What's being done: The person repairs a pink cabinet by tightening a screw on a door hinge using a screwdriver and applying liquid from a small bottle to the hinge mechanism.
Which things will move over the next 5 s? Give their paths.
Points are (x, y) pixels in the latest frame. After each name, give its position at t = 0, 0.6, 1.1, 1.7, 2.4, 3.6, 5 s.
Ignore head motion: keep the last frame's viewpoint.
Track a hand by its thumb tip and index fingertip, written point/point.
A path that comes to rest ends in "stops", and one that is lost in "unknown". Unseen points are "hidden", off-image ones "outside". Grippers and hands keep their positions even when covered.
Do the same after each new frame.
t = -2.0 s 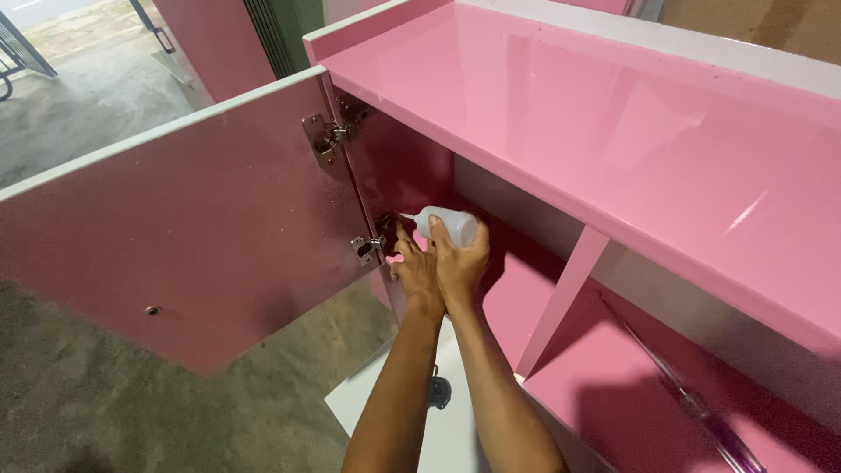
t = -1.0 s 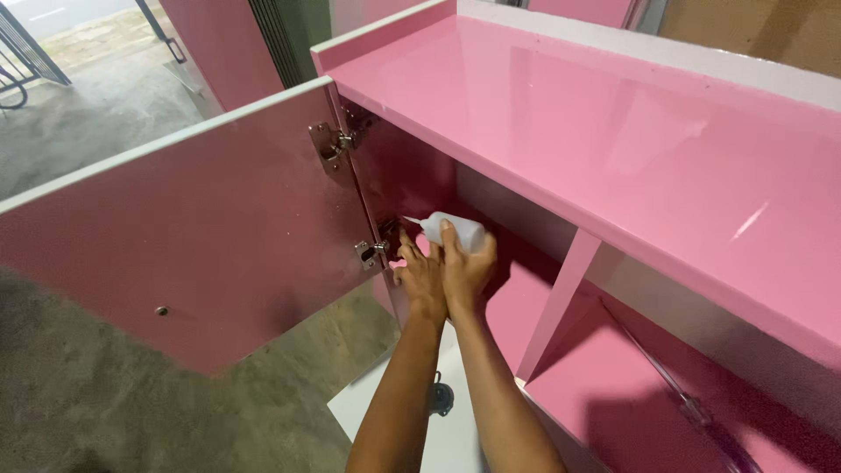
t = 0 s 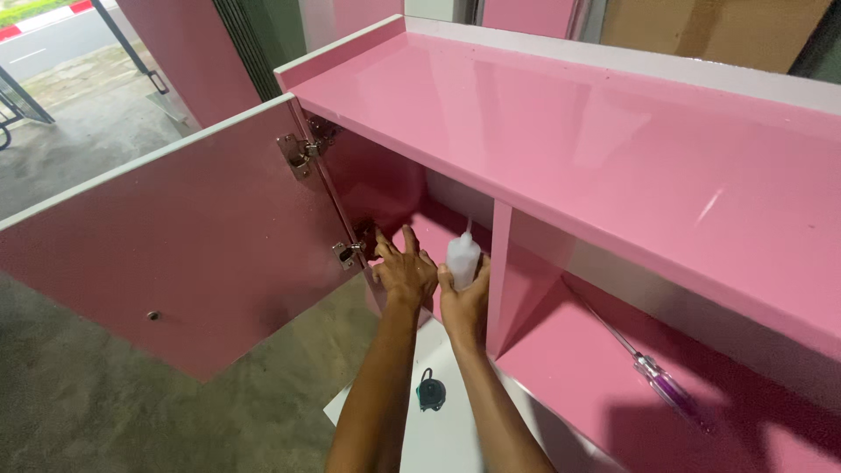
small translucent squeeze bottle with nozzle: (463, 259) (462, 263) (466, 265) (476, 269) stops
left hand: (422, 252)/(404, 230) (423, 253)/(405, 226) (421, 253)/(402, 226) (405, 267)/(402, 265) (418, 265)/(410, 250) (424, 289)/(420, 282) (399, 266)/(405, 268)
right hand: (438, 267)/(475, 253) (441, 273)/(478, 253) (447, 275)/(488, 260) (378, 222)/(374, 215) (383, 231)/(382, 229) (386, 222)/(398, 230) (383, 219)/(400, 238)

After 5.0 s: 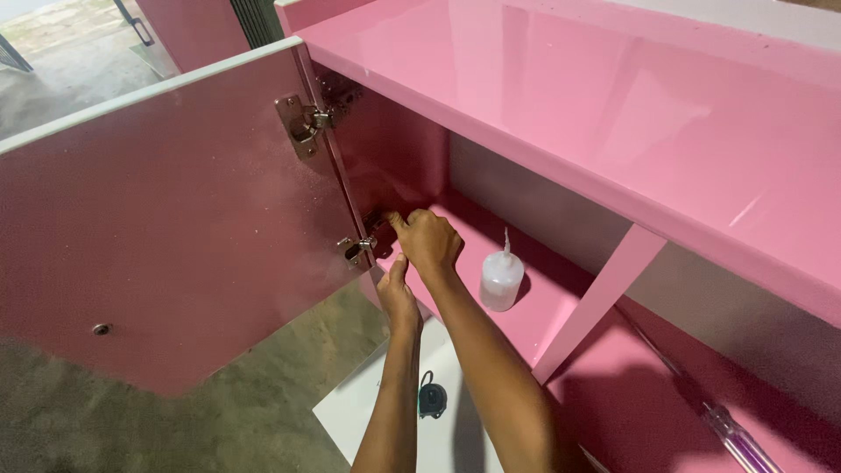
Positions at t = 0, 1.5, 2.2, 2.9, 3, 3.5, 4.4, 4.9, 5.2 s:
left hand: (402, 263)/(408, 264) (409, 262)/(373, 275) (411, 262)/(391, 273) stops

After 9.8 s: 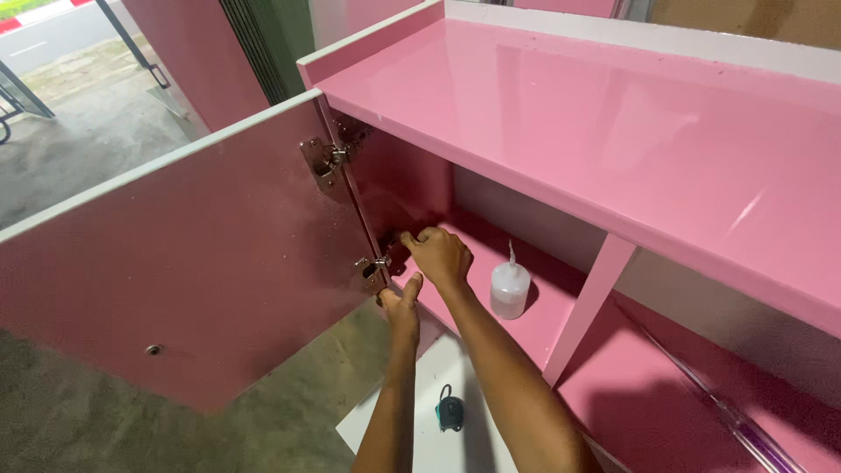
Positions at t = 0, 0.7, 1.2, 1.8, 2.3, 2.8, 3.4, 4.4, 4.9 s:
small translucent squeeze bottle with nozzle: (510, 289) (510, 289) (510, 289) (462, 275) (475, 271) (468, 273) (466, 273) (475, 272) (454, 263)
left hand: (423, 272)/(402, 284) (415, 273)/(394, 278) (409, 273)/(380, 271) (418, 269)/(395, 277) (448, 286)/(409, 252) (444, 261)/(393, 241) (442, 257)/(401, 243) (441, 266)/(393, 239) (445, 277)/(397, 244)
right hand: (402, 235)/(415, 245) (447, 328)/(469, 297) (474, 334)/(544, 301) (438, 285)/(485, 266) (468, 268)/(485, 258) (456, 270)/(476, 257) (460, 271)/(486, 269) (468, 268)/(485, 276) (451, 259)/(469, 254)

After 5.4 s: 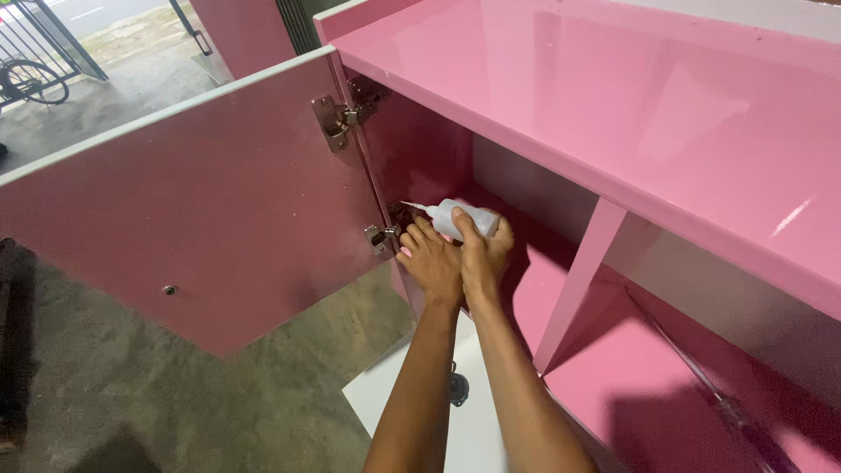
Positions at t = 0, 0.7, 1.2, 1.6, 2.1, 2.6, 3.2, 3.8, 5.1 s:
left hand: (454, 243)/(415, 219) (434, 239)/(416, 220) stops
right hand: (453, 203)/(472, 207) (442, 201)/(460, 209) (440, 201)/(455, 207) (440, 203)/(455, 209) (441, 203)/(457, 209) (445, 205)/(463, 211) (439, 204)/(464, 206) (441, 203)/(467, 207) (449, 209)/(474, 213)

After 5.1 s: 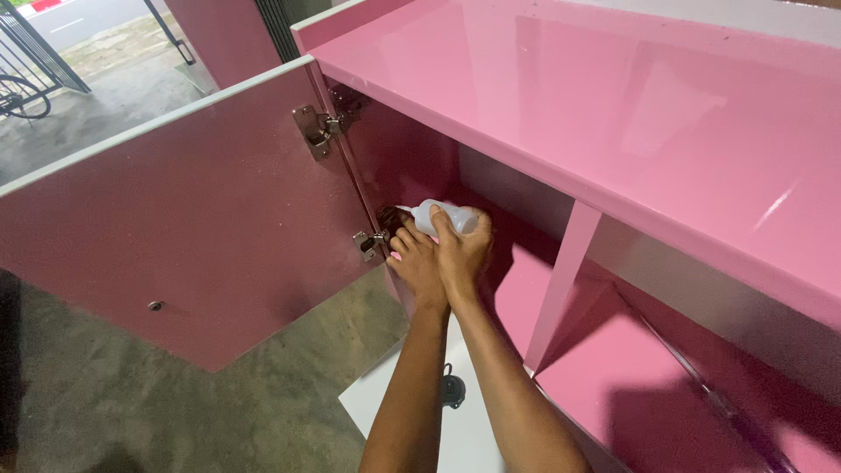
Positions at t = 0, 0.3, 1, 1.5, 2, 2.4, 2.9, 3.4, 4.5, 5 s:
small translucent squeeze bottle with nozzle: (443, 218) (455, 228) (492, 245) stops
left hand: (424, 240)/(403, 219) (438, 239)/(405, 220) (440, 235)/(401, 216) (440, 238)/(399, 214) (407, 275)/(392, 268) (407, 248)/(402, 251) (395, 241)/(408, 268) (396, 243)/(407, 267) (406, 248)/(410, 252) (400, 241)/(410, 254)
right hand: (433, 210)/(459, 213) (454, 222)/(477, 228) (465, 252)/(512, 239) (439, 258)/(468, 239) (397, 219)/(416, 217) (400, 217)/(414, 222) (401, 215)/(417, 222) (398, 215)/(417, 224) (400, 211)/(418, 232) (400, 211)/(416, 231)

